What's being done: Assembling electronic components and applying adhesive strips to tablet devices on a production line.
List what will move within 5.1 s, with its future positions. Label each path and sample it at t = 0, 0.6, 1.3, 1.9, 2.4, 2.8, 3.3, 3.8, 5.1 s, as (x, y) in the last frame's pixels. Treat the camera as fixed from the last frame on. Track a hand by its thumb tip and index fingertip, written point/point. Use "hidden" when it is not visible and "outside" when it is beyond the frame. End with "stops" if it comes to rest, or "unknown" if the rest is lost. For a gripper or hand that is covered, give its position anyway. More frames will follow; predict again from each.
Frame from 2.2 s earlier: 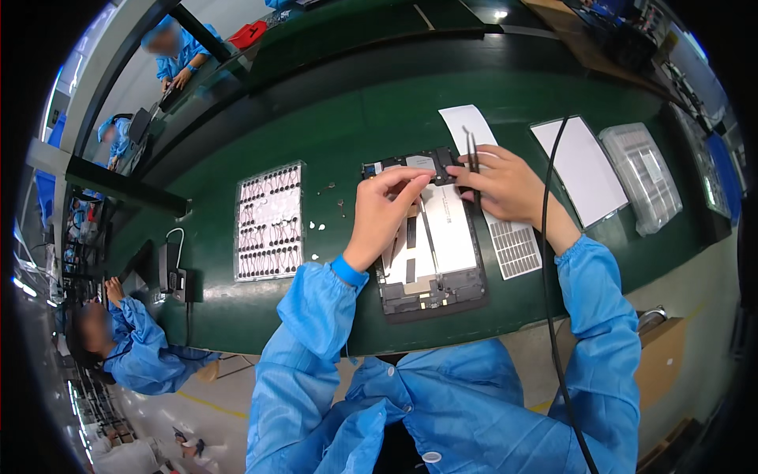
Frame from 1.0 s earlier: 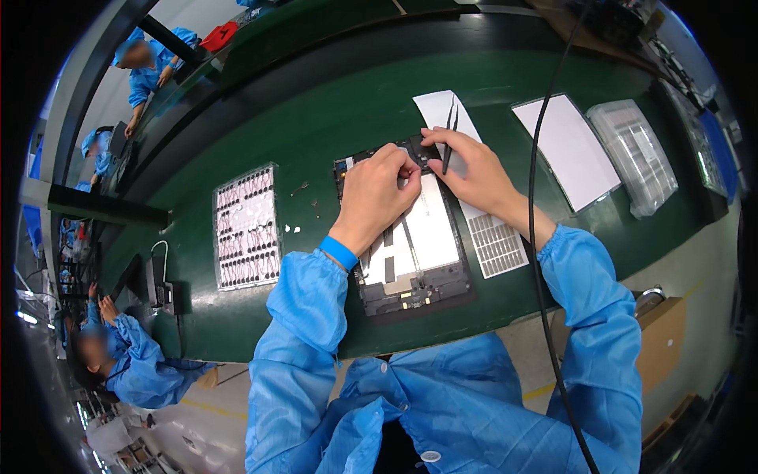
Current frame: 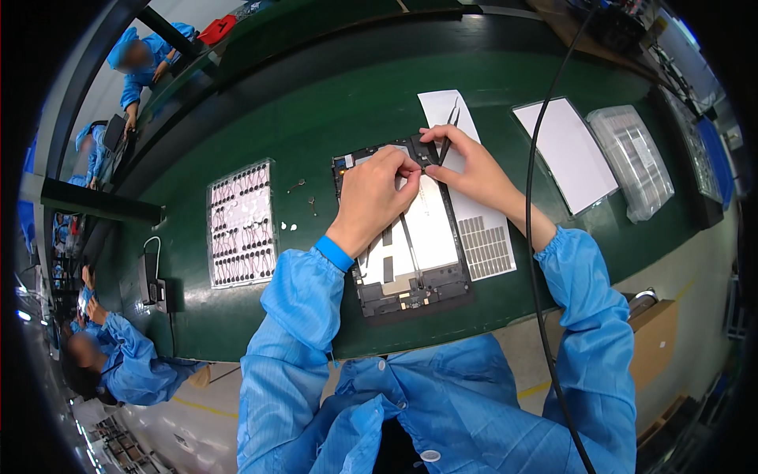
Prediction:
black tweezers: (449, 133) (443, 128) (454, 119) (401, 126) (394, 127) (390, 138) (390, 138) (391, 143) (401, 114)
left hand: (414, 174)/(409, 171) (413, 169)/(406, 167) (344, 165)/(339, 146) (341, 201)/(334, 172) (339, 202)/(337, 176) (340, 203)/(340, 179) (341, 205)/(343, 183) (342, 203)/(344, 182) (356, 206)/(359, 187)
right hand: (427, 169)/(424, 138) (423, 163)/(419, 133) (479, 105)/(446, 111) (392, 135)/(386, 133) (385, 128)/(383, 129) (378, 130)/(379, 140) (378, 130)/(381, 142) (379, 133)/(383, 144) (390, 115)/(389, 117)

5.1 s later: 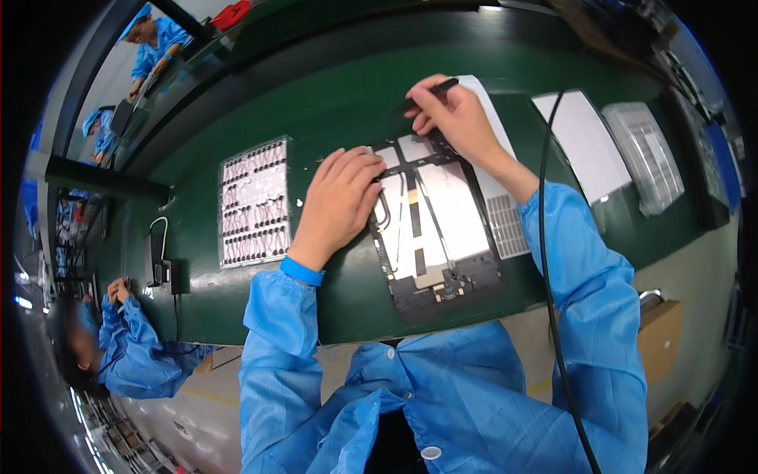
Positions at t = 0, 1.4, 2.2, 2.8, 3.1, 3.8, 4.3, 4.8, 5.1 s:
opened black tablet chassis: (429, 223) (427, 218) (427, 218) (427, 218) (414, 220) (407, 85) (257, 89) (222, 104) (222, 104)
black tweezers: (426, 95) (472, 108) (456, 113) (482, 140) (482, 181) hidden hidden hidden outside
left hand: (377, 184)/(381, 166) (476, 232)/(491, 202) (413, 168)/(424, 146) (423, 207)/(429, 169) (441, 222)/(440, 182) (410, 239)/(408, 205) (396, 281)/(407, 272) (397, 308)/(412, 296) (384, 311)/(401, 298)
right hand: (416, 95)/(414, 98) (460, 107)/(456, 113) (441, 112)/(442, 119) (474, 156)/(472, 150) (463, 211)/(475, 187) (476, 52)/(473, 56) (314, 39)/(327, 29) (309, 16)/(302, 10) (313, 10)/(304, 7)

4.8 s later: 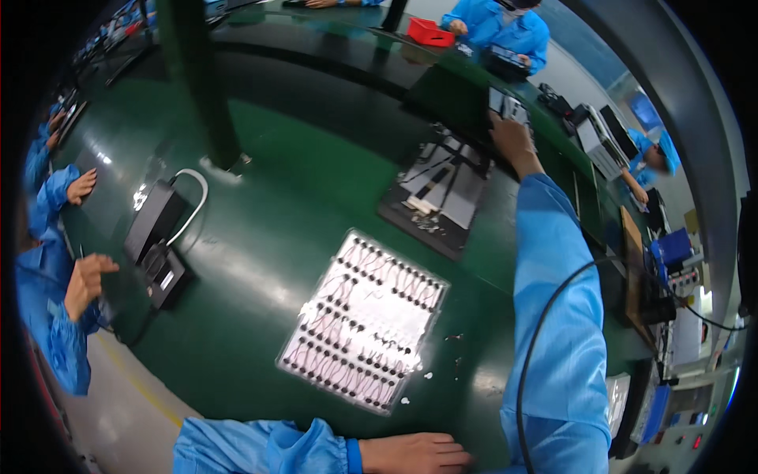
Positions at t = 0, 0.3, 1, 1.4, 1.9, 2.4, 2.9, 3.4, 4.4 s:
opened black tablet chassis: (509, 111) (517, 118) (540, 164) (581, 372) (492, 398) (486, 397) (502, 423) stops
black tweezers: hidden (504, 106) hidden hidden (554, 369) (575, 381) (559, 386) (555, 393) (540, 344)
left hand: (437, 473)/(451, 468) outside/(447, 469) (426, 458)/(441, 465) (459, 387)/(477, 407) (468, 387)/(463, 366) (477, 393)/(465, 345) (516, 431)/(529, 416) (515, 427)/(529, 417) (488, 389)/(526, 345)
right hand: (489, 130)/(488, 117) (498, 130)/(495, 119) (543, 184)/(549, 161) (635, 324)/(640, 314) (539, 376)/(545, 362) (578, 375)/(580, 353) (562, 384)/(552, 375) (556, 391)/(548, 390) (538, 343)/(528, 339)

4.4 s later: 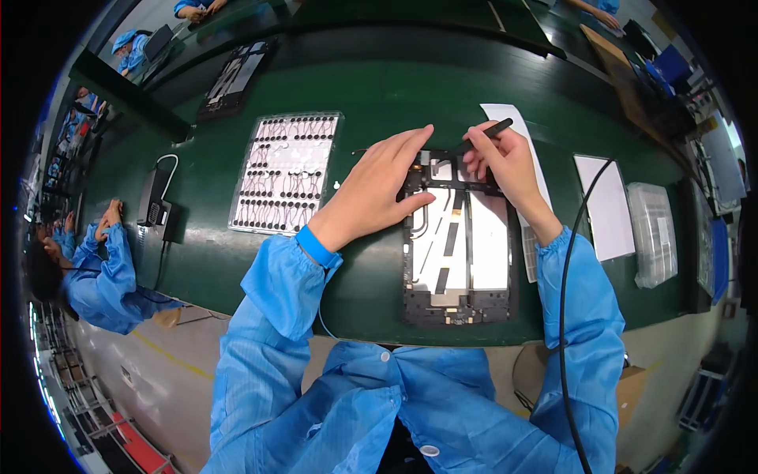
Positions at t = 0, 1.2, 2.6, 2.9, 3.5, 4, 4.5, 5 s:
black tweezers: (482, 135) (483, 136) (526, 157) (511, 150) (511, 148) (527, 155) (536, 164) (516, 170)
left hand: (431, 195)/(433, 126) (421, 199)/(431, 178) (507, 271)/(518, 257) (456, 187)/(465, 177) (462, 191)/(476, 177) (383, 146)/(380, 128) (369, 140)/(364, 136) (470, 187)/(465, 181)
right hand: (473, 132)/(468, 137) (476, 130)/(470, 131) (523, 146)/(518, 157) (505, 139)/(500, 151) (502, 143)/(500, 151) (518, 148)/(516, 146) (513, 155)/(509, 143) (492, 175)/(501, 150)

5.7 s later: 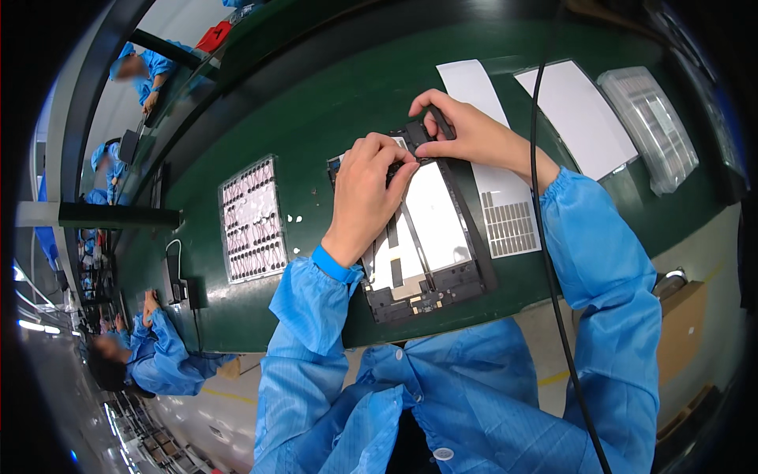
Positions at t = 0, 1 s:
black tweezers: (439, 121) (415, 114)

